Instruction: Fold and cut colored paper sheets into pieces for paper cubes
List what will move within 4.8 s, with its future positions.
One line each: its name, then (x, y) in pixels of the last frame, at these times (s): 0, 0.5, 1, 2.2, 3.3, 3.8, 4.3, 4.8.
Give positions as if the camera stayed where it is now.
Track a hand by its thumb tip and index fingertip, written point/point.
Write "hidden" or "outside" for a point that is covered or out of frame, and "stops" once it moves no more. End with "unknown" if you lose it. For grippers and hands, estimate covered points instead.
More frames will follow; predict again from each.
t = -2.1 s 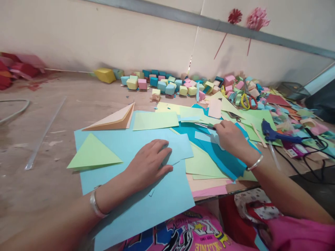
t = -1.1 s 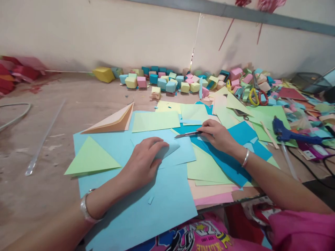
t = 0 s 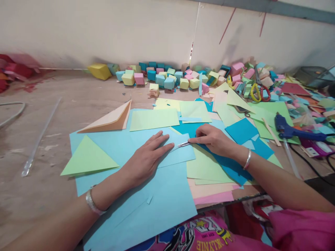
metal craft knife: (188, 144) (190, 145) (184, 149) (172, 159) (193, 131) (193, 129) (171, 156) (168, 161)
light blue folded paper triangle: (166, 150) (169, 150) (164, 154) (149, 162) (153, 160) (150, 163) (148, 167) (148, 167)
light blue rectangular paper piece: hidden hidden hidden hidden hidden (159, 147) (150, 162) (163, 148)
left hand: (162, 153)/(174, 146) (172, 172)/(174, 144) (172, 172)/(174, 144) (150, 158)/(165, 150) (153, 157)/(164, 132) (147, 159)/(163, 137) (146, 163)/(151, 162) (145, 160)/(152, 150)
right hand: (198, 139)/(188, 142) (201, 141)/(193, 146) (196, 148)/(185, 149) (186, 160)/(174, 158) (203, 133)/(194, 131) (205, 131)/(195, 130) (187, 154)/(174, 155) (183, 161)/(170, 161)

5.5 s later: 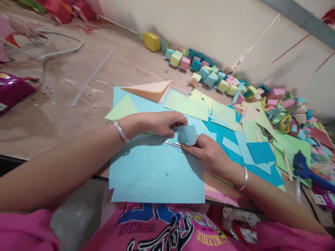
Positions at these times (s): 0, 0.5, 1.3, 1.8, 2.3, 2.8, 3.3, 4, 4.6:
metal craft knife: (180, 146) (206, 137) (297, 111) (272, 119) (274, 120) (272, 121) (276, 119) outside (264, 152)
light blue folded paper triangle: (169, 142) (169, 142) (169, 142) (184, 135) (176, 120) (152, 117) stops
light blue rectangular paper piece: (185, 135) (187, 133) (254, 112) (243, 128) (243, 128) (243, 128) (243, 128) hidden hidden
large teal paper sheet: (221, 134) (221, 134) (221, 134) (221, 134) (221, 134) (221, 134) (248, 163) outside (224, 121)
left hand: (171, 134)/(179, 132) (173, 135)/(180, 131) (175, 135)/(187, 131) (175, 135)/(192, 126) (175, 121)/(174, 120) (193, 120)/(190, 111) (244, 192)/(238, 185) outside (275, 13)/outside
right hand: (192, 151)/(182, 146) (212, 145)/(200, 132) (264, 114)/(271, 118) (264, 124)/(260, 121) (265, 125)/(261, 122) (263, 122)/(260, 121) (266, 121)/(262, 121) outside (297, 130)/(270, 123)

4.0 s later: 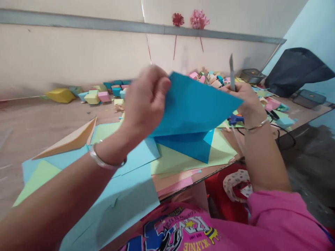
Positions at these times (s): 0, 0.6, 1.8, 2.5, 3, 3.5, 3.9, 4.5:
metal craft knife: (232, 75) (194, 131) stops
large teal paper sheet: (194, 108) (137, 132) (140, 195) (135, 193) (87, 238) (102, 231) (136, 180) (125, 193)
left hand: (165, 81)/(166, 89) (63, 66)/(49, 58) (70, 226)/(97, 204) outside outside outside (80, 164)/(83, 151) (114, 148)/(120, 143)
right hand: (220, 91)/(220, 96) (178, 109)/(173, 111) (174, 182)/(161, 176) (171, 178)/(162, 174) (173, 169)/(156, 167) (147, 145)/(148, 142) (173, 148)/(171, 131) (128, 204)/(139, 189)

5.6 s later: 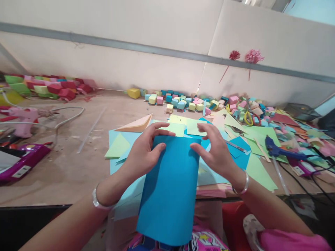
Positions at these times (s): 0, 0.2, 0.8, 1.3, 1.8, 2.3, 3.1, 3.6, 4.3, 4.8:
large teal paper sheet: (170, 187) (168, 188) (178, 182) (170, 186) (170, 182) (183, 144) (181, 149) stops
left hand: (166, 144)/(169, 126) (168, 143)/(168, 124) (167, 137)/(166, 124) (165, 134)/(164, 128) (179, 136)/(176, 124) (162, 139)/(160, 146) (164, 141)/(159, 143) (163, 150)/(163, 146) (171, 171)/(175, 169) (184, 167)/(174, 173)
right hand: (190, 147)/(192, 131) (192, 144)/(189, 142) (196, 140)/(195, 137) (198, 139)/(196, 138) (187, 134)/(189, 140) (204, 123)/(206, 129) (196, 132)/(199, 134) (197, 133)/(199, 134) (200, 134)/(199, 135) (200, 135)/(199, 135)

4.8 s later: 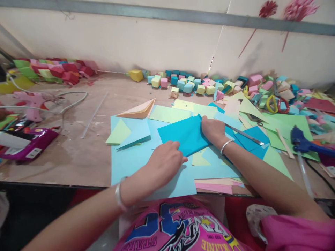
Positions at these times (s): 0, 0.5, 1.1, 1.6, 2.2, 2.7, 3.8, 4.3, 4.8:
large teal paper sheet: (183, 136) (178, 130) (181, 129) (184, 137) (201, 103) (168, 133) (179, 135) (171, 121) (172, 113)
left hand: (185, 158)/(175, 163) (203, 141)/(201, 138) (201, 161)/(210, 148) (181, 199)/(182, 163) (149, 107)/(158, 121) (152, 116)/(154, 108) (159, 119)/(159, 117) (148, 115)/(150, 110) (150, 114)/(149, 110)
right hand: (207, 123)/(205, 123) (206, 121)/(205, 122) (203, 121)/(204, 121) (203, 122)/(205, 122) (232, 106)/(228, 109) (194, 133)/(190, 128) (194, 126)/(201, 133) (197, 122)/(200, 130) (189, 130)/(199, 134)

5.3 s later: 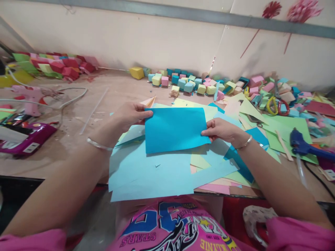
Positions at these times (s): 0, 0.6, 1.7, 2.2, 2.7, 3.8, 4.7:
large teal paper sheet: (176, 130) (190, 131) (189, 136) (192, 133) (183, 136) (180, 112) (175, 147)
left hand: (155, 114)/(152, 115) (168, 120)/(169, 118) (176, 125)/(176, 126) (176, 125)/(177, 124) (170, 124)/(168, 128) (160, 118)/(157, 121) (157, 120)/(156, 119)
right hand: (199, 135)/(212, 134) (210, 135)/(221, 134) (188, 123)/(182, 116) unknown

